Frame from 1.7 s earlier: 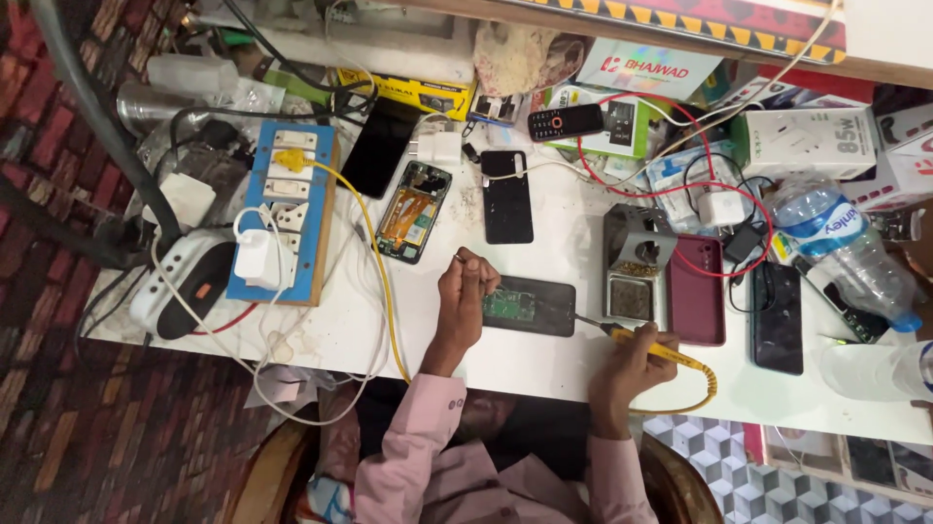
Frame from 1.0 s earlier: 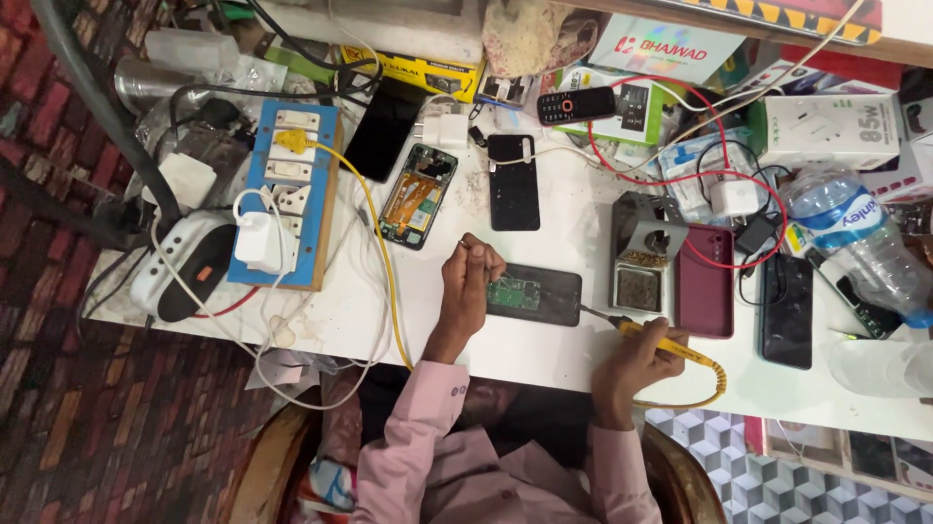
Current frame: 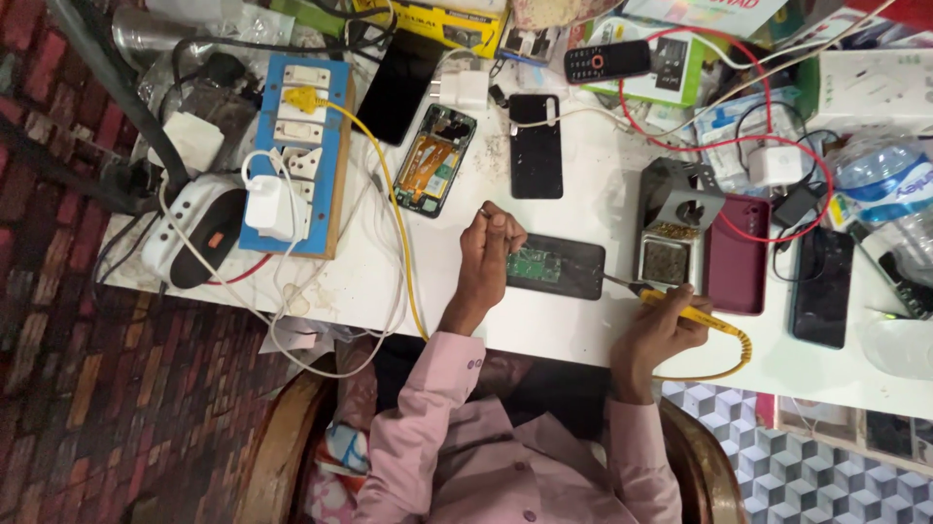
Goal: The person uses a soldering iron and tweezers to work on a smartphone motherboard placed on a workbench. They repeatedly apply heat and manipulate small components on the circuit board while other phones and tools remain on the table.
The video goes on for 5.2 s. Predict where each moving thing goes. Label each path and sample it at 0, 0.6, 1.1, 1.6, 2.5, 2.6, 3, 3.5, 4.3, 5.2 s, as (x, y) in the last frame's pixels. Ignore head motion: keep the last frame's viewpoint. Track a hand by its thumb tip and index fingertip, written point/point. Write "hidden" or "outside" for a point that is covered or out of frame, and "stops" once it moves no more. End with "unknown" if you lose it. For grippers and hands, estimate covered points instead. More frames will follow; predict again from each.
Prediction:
metal tweezers: (496, 226) (495, 225) (497, 222) (493, 225) (494, 227) (493, 226) (497, 222) (495, 222) (477, 234) (505, 243)
dark gray phone slab: (551, 265) (551, 265) (551, 265) (551, 265) (551, 265) (551, 265) (551, 265) (551, 265) (551, 265) (564, 249)
left hand: (497, 213)/(505, 237) (496, 214)/(505, 232) (501, 212)/(506, 234) (497, 212)/(504, 235) (497, 214)/(502, 235) (495, 216)/(504, 236) (500, 212)/(506, 234) (498, 212)/(507, 234) (458, 204)/(483, 222) (479, 223)/(497, 232)

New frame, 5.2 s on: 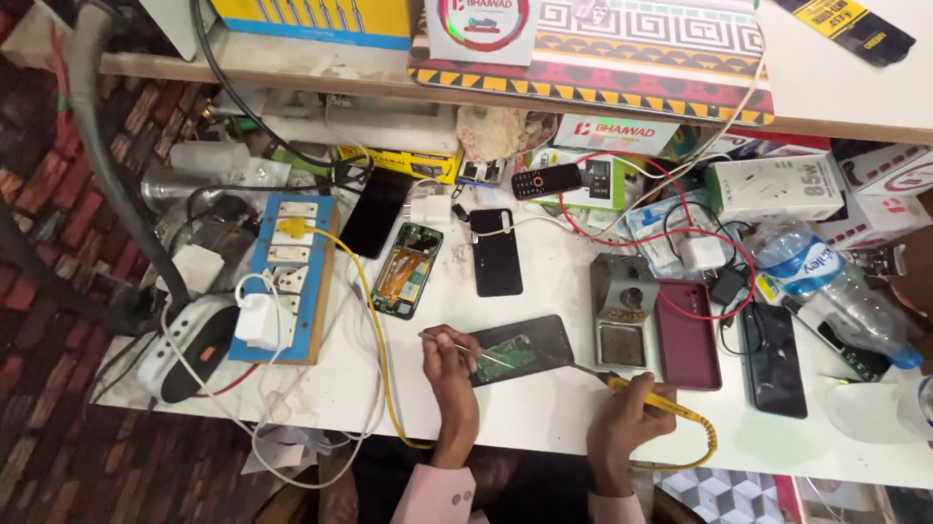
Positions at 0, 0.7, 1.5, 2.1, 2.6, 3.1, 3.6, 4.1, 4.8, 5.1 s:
metal tweezers: (465, 348) (484, 331) (437, 334) (467, 322) (464, 334) stops
left hand: (439, 332)/(458, 338) (465, 309)/(482, 320) (441, 308)/(446, 308) (447, 300)/(458, 297) (446, 315)/(457, 312) (450, 315)/(462, 316) (457, 311)/(469, 319) stops

